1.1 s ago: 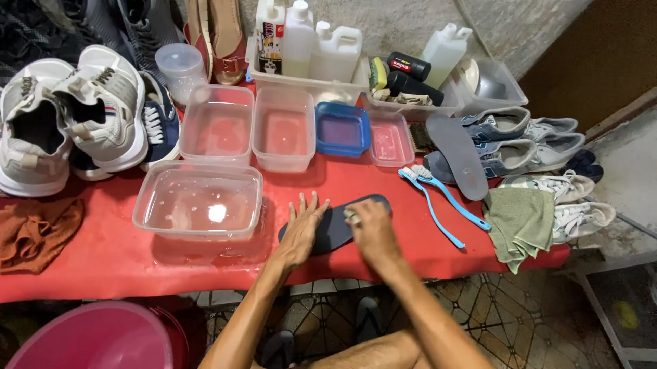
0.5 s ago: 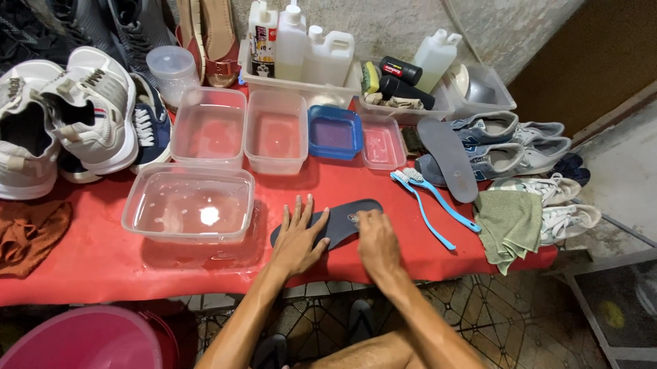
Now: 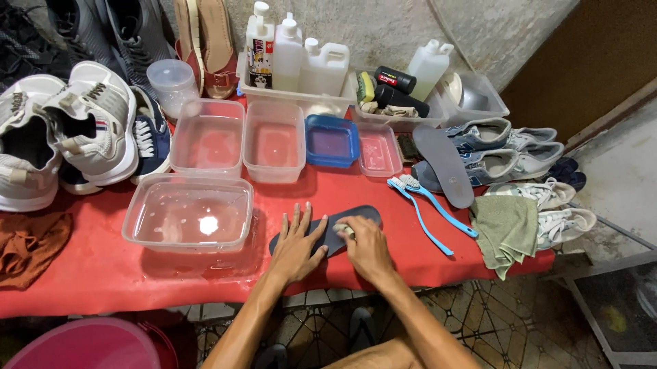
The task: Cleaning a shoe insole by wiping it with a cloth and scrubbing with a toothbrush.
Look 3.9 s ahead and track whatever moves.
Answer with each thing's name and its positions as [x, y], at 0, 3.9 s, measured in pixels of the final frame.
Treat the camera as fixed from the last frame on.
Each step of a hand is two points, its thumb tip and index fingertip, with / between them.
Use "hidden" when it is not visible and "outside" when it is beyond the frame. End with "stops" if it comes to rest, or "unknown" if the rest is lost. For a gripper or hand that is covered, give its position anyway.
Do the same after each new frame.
black shoe insole: [327, 234] [341, 302]
small beige cloth: [345, 232] [538, 317]
left hand: [328, 247]/[327, 218] outside
right hand: [344, 237]/[339, 226] [358, 350]/[374, 357]

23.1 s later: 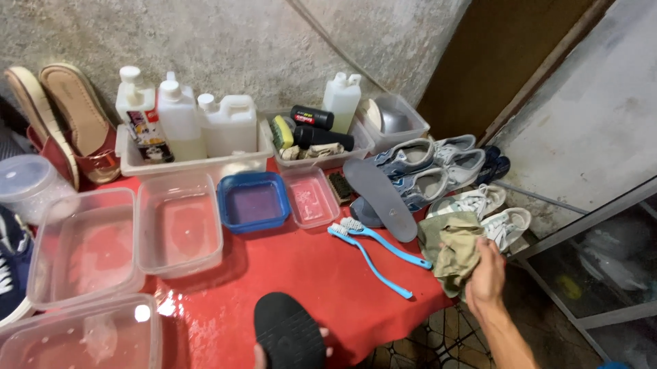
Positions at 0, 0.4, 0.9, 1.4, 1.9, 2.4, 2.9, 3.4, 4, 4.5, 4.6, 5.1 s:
black shoe insole: [293, 338] [323, 343] [294, 332] [309, 343] [266, 347] [245, 349] [309, 330] [310, 323] [290, 314] [275, 311] [255, 316] [281, 319]
small beige cloth: [458, 256] [359, 272] [299, 356] [320, 333] [346, 303] [336, 354] [356, 343] [354, 344] [302, 364] [306, 363] outside [316, 321]
left hand: [252, 349]/[303, 322] [300, 337]/[329, 316] [286, 356]/[266, 332] [282, 330]/[311, 314] [228, 329]/[256, 290] [194, 330]/[242, 289] [290, 337]/[284, 298] [291, 329]/[292, 302] [267, 320]/[264, 314] [252, 310]/[245, 293] [231, 310]/[235, 286] [261, 320]/[258, 295]
right hand: [480, 242]/[466, 244] [357, 281]/[352, 280] outside/[290, 357] [312, 334]/[304, 324] [349, 328]/[346, 311] [345, 349]/[349, 333] [330, 344]/[338, 321] [348, 320]/[336, 320] outside [326, 366]/[315, 341] outside [341, 338]/[325, 302]

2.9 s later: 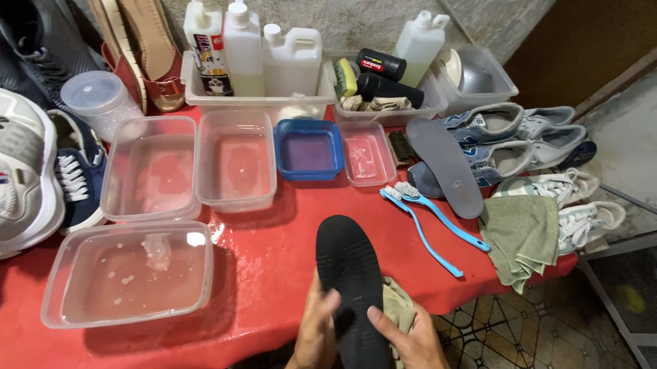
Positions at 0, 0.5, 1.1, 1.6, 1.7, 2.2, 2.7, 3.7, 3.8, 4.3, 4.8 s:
black shoe insole: [353, 290] [353, 283] [333, 271] [322, 266] [303, 266] [325, 274] [308, 269] [332, 270] [330, 273] [350, 274] [350, 272]
small beige cloth: [398, 313] [398, 314] [345, 322] [347, 321] [339, 338] [365, 284] [389, 316] [348, 347] [346, 364] [394, 312] [375, 303]
left hand: [336, 294]/[332, 254] [335, 285]/[337, 260] [311, 272]/[307, 265] [301, 259]/[294, 242] [282, 256]/[285, 233] [307, 271]/[304, 247] [284, 268]/[305, 238] [315, 267]/[337, 277] [305, 261]/[343, 265] [354, 304]/[357, 256] [353, 295]/[341, 254]
right hand: [372, 309]/[381, 287] [396, 289]/[380, 286] [353, 359]/[332, 325] [367, 328]/[358, 302] outside/[322, 356] [388, 306]/[378, 267] [408, 327]/[414, 306] outside/[333, 348] [384, 362]/[369, 326] [397, 299]/[390, 281] [403, 319]/[378, 279]

